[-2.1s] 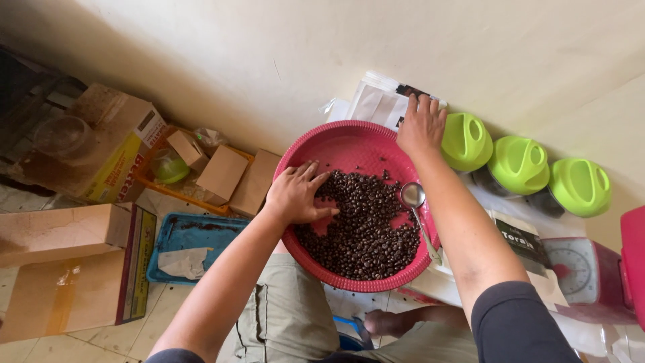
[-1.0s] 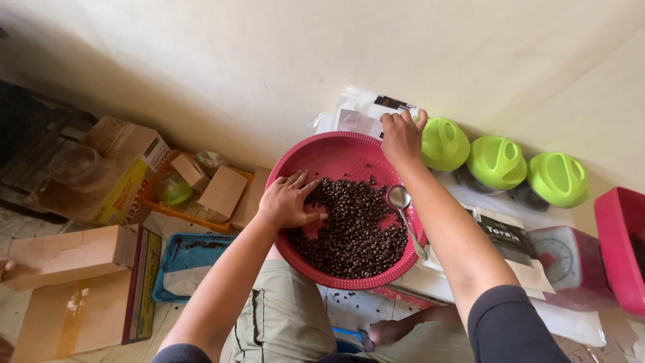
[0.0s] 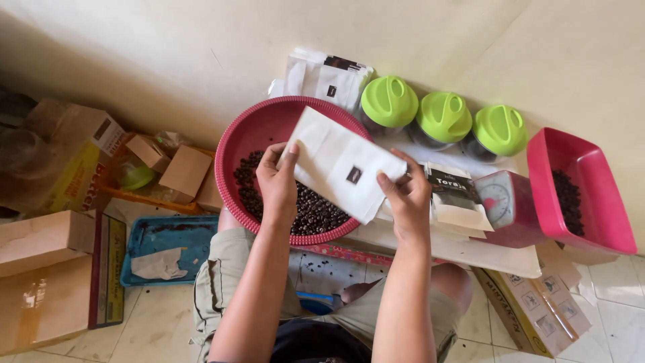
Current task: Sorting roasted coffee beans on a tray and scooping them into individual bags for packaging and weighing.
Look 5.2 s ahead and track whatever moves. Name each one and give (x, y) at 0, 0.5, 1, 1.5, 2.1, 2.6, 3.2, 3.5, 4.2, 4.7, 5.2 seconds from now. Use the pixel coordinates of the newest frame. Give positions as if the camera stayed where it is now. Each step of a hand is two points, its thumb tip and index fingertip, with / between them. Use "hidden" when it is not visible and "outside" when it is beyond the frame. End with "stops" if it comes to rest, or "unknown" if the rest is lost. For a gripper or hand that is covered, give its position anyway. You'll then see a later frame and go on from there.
white coffee pouch: (343, 164) (383, 154) (412, 158) (414, 157) (409, 158) (405, 158) (407, 160) (407, 160) (421, 174) (421, 174) (424, 183)
left hand: (294, 146)/(296, 145) (381, 163)/(383, 148) (412, 176)/(415, 162) (414, 183)/(406, 159) (418, 185)/(402, 153) (407, 181)/(392, 151) (385, 176)/(397, 194) (387, 173)/(393, 198) (412, 189)/(415, 176) (400, 180)/(406, 174) (396, 184)/(399, 189)
right hand: (379, 174)/(391, 159) (400, 179)/(392, 186) (423, 181)/(409, 164) (415, 182)/(397, 162) (410, 178)/(392, 171) (398, 182)/(381, 192) (391, 180)/(382, 186) (388, 181)/(381, 186) (417, 188)/(400, 186) (412, 181)/(400, 189) (406, 188)/(397, 203)

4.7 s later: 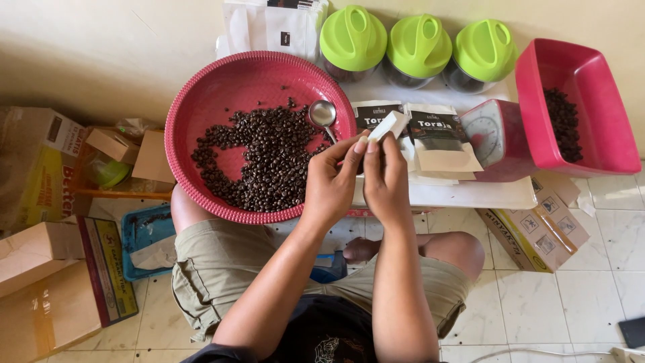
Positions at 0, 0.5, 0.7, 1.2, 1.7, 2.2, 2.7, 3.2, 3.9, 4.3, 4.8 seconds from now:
white coffee pouch: (387, 129) (392, 139) (389, 140) (385, 134) (354, 112) (349, 109) (320, 148) (298, 136) (311, 147) stops
left hand: (362, 142)/(370, 133) (358, 147)/(364, 151) (364, 156)/(363, 165) (365, 166)/(356, 178) (351, 153)/(349, 166) (344, 140)/(337, 135) (289, 135)/(329, 117) (261, 137)/(304, 119) (254, 137)/(300, 100) (238, 127)/(258, 107) (258, 137)/(263, 112)
right hand: (376, 141)/(366, 151) (373, 149)/(366, 167) (377, 157)/(365, 171) (379, 160)/(369, 179) (370, 154)/(368, 152) (389, 159)/(371, 144) (359, 155)/(348, 156) (371, 155)/(370, 158) (316, 170)/(317, 166) (327, 164)/(331, 172) (320, 172)/(329, 173)

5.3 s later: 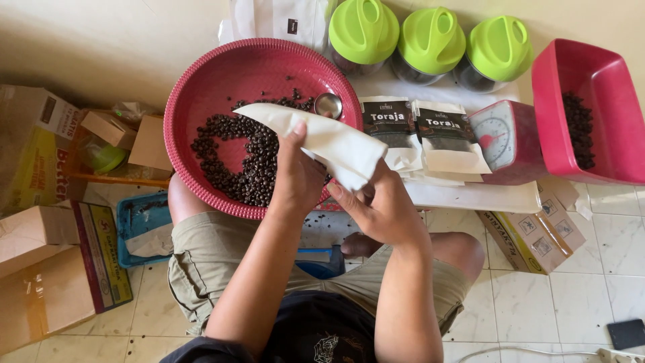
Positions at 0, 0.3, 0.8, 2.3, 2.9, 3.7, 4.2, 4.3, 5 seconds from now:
white coffee pouch: (322, 141) (305, 141) (323, 138) (344, 133) (378, 138) (282, 147) (261, 132) (259, 128) (266, 128)
red rectangular weighing tray: (592, 111) (592, 111) (592, 111) (597, 115) (533, 95) (354, 115) (375, 107) (372, 108) (393, 106)
left hand: (300, 128)/(300, 114) (252, 111)/(299, 109) (291, 115)/(327, 106) (373, 167)/(318, 86) (402, 188)/(373, 91) (292, 174)/(297, 132) (288, 162)/(261, 95) (291, 157)/(248, 83) (298, 160)/(249, 81)
right hand: (332, 185)/(339, 160) (373, 172)/(366, 151) (351, 171)/(350, 141) (629, 178)/(629, 169) (530, 187)/(555, 161) (393, 171)/(410, 116) (429, 134)/(411, 114) (428, 137)/(414, 114) (442, 131)/(418, 113)

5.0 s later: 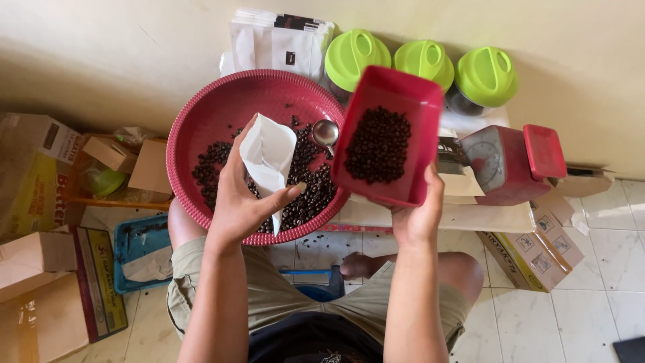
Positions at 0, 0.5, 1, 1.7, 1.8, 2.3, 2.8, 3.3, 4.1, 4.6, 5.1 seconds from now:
white coffee pouch: (268, 161) (273, 166) (277, 167) (293, 172) (294, 172) (291, 176) stops
red rectangular weighing tray: (388, 137) (411, 135) (402, 136) (412, 105) (406, 102) (377, 94) (365, 95) (359, 95) (337, 96) (327, 96) (320, 96)
left hand: (300, 191)/(252, 117) (308, 196)/(260, 120) (312, 198)/(266, 122) (318, 206)/(289, 131) (323, 208)/(290, 134) (319, 207)/(291, 137) (319, 205)/(287, 135) stops
right hand: (436, 159)/(412, 141) (454, 165)/(429, 146) (447, 169)/(432, 145) (444, 157)/(471, 122) (435, 155)/(464, 119) (386, 156)/(428, 107) (364, 161)/(409, 108) (359, 166)/(405, 109) (342, 176)/(384, 116) (335, 180)/(374, 120) (332, 185)/(367, 128)

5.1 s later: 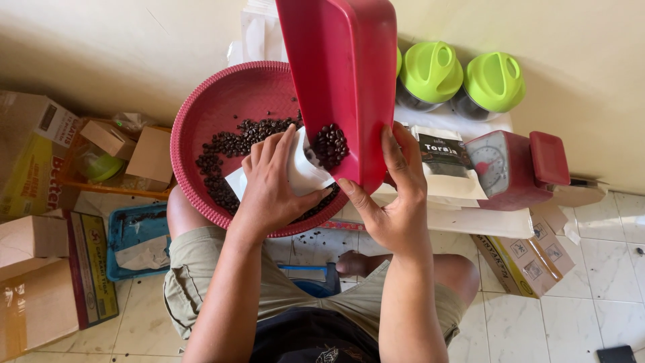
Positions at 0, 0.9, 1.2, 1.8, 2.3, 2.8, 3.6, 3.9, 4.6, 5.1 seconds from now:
white coffee pouch: (299, 169) (299, 170) (299, 170) (299, 163) (318, 159) (330, 160) (330, 157) (336, 157) stops
red rectangular weighing tray: (341, 89) (326, 94) (320, 98) (441, 97) (492, 130) (582, 152) (593, 149) (593, 146) (589, 147) (581, 147)
left hand: (326, 199)/(293, 129) (327, 201)/(295, 130) (327, 202)/(294, 130) (326, 193)/(286, 123) (344, 188)/(299, 117) (354, 186)/(314, 119) (357, 184)/(316, 116) (361, 183)/(321, 114) stops
right hand: (346, 180)/(387, 123) (339, 192)/(386, 131) (337, 207)/(395, 140) (412, 183)/(458, 145) (506, 205)/(520, 173) (601, 224)/(588, 197) outside/(619, 207) outside/(611, 205) (644, 209)/(619, 205) outside

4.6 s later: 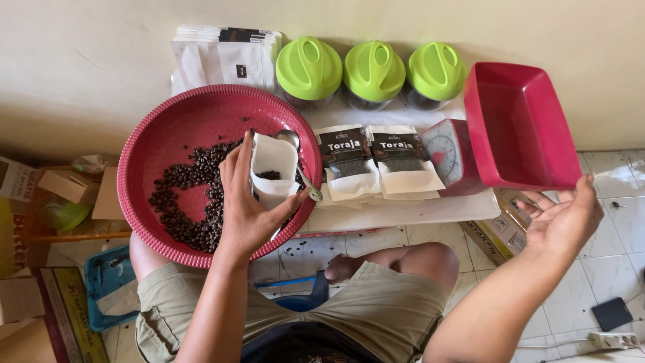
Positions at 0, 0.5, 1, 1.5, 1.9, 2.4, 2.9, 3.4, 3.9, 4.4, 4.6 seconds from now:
white coffee pouch: (273, 172) (273, 174) (295, 188) (345, 172) (342, 187) (324, 192) (325, 201) (323, 210) (321, 221) (318, 233) (317, 233)
left hand: (306, 194)/(250, 133) (306, 196)/(250, 134) (329, 222)/(256, 151) (292, 211)/(237, 147) (313, 226)/(289, 163) (327, 219)/(316, 204) (324, 211)/(318, 217) (321, 209)/(319, 213) (324, 218)/(321, 222) stops
right hand: (585, 177)/(565, 175) (598, 197)/(607, 187) (300, 224)/(311, 186) (383, 179)/(359, 186) (379, 187)/(354, 187) (329, 214)/(327, 203) (339, 212)/(336, 218) (339, 211)/(339, 232) (324, 209)/(323, 225) (326, 212)/(322, 220) (329, 216)/(330, 217)

